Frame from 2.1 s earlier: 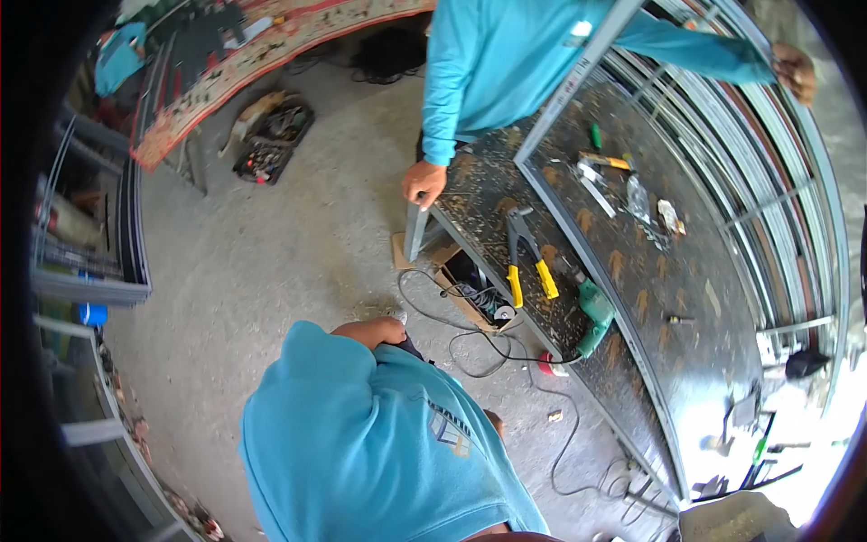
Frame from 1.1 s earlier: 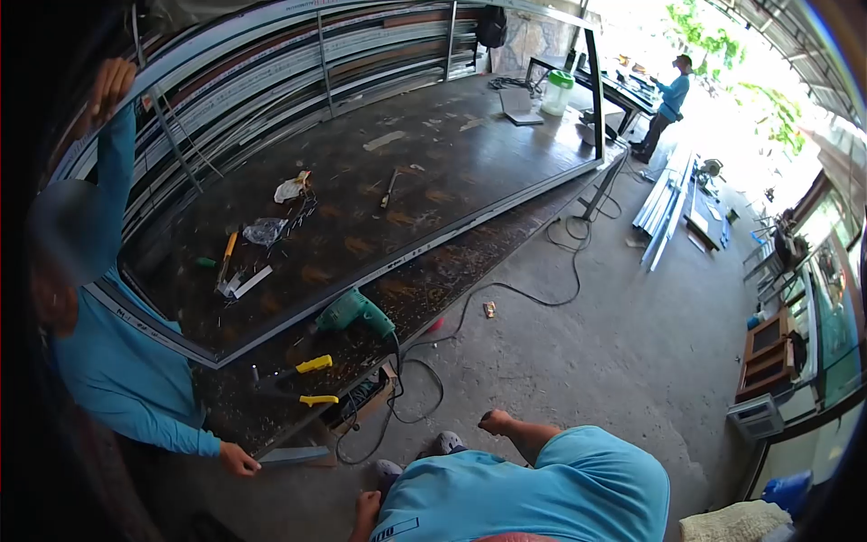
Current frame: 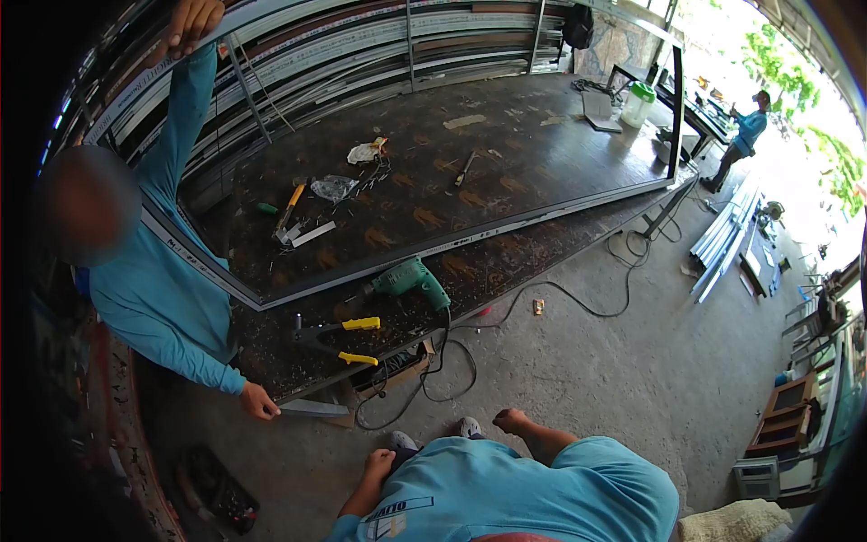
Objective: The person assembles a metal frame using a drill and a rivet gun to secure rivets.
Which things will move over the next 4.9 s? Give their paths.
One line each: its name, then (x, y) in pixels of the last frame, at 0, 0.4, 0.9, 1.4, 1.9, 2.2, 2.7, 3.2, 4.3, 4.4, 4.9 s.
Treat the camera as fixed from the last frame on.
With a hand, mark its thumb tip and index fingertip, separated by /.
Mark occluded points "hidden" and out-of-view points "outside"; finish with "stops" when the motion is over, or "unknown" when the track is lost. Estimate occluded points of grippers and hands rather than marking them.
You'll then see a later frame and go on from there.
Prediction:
left hand: (395, 453)/(389, 452) (395, 452)/(389, 452) (400, 452)/(394, 452) (403, 452)/(396, 450) (403, 446)/(398, 446) (396, 446)/(391, 446) (399, 443)/(397, 444) (388, 385)/(387, 376) (425, 424)/(422, 420) (419, 423)/(415, 420) (416, 432)/(410, 433)
right hand: (491, 421)/(496, 419) (493, 418)/(497, 416) (498, 422)/(502, 420) (505, 423)/(506, 422) (498, 421)/(500, 419) (452, 410)/(451, 396) (394, 422)/(387, 395) (368, 431)/(368, 407) (294, 535)/(309, 538) (291, 538)/(308, 538) outside

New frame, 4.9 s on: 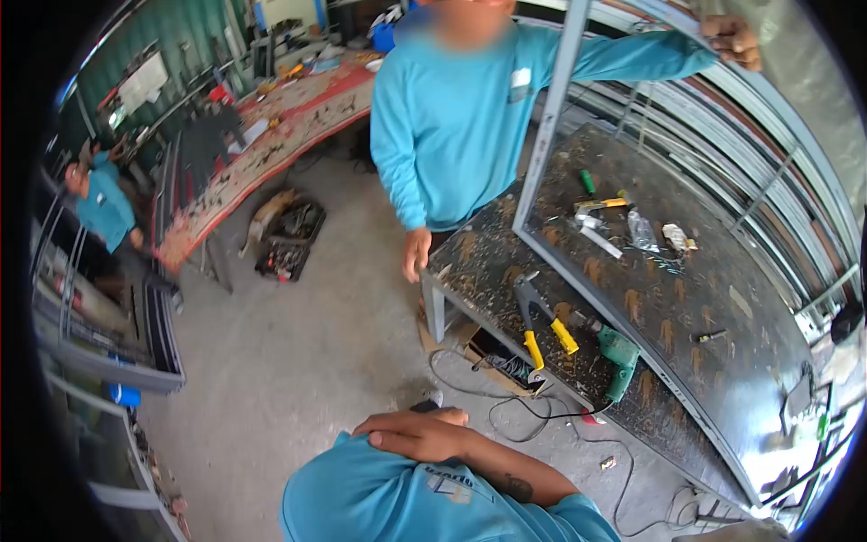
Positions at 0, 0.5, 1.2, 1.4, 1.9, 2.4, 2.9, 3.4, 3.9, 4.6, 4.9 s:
left hand: (479, 427)/(473, 421) (485, 405)/(484, 398) (514, 306)/(526, 313) (498, 283)/(515, 295) (523, 285)/(538, 295) (473, 408)/(481, 409) (442, 420)/(443, 415) (403, 410)/(405, 408) (393, 420)/(394, 416) (400, 438)/(401, 434) (388, 431)/(389, 428)
right hand: (374, 441)/(358, 442) (423, 412)/(409, 398) (458, 284)/(462, 286) (462, 298)/(466, 307) (476, 298)/(480, 306) (450, 226)/(433, 241) (320, 299)/(312, 313) (259, 296)/(260, 312) (250, 356)/(251, 365) (340, 431)/(341, 422) (351, 441)/(353, 435)

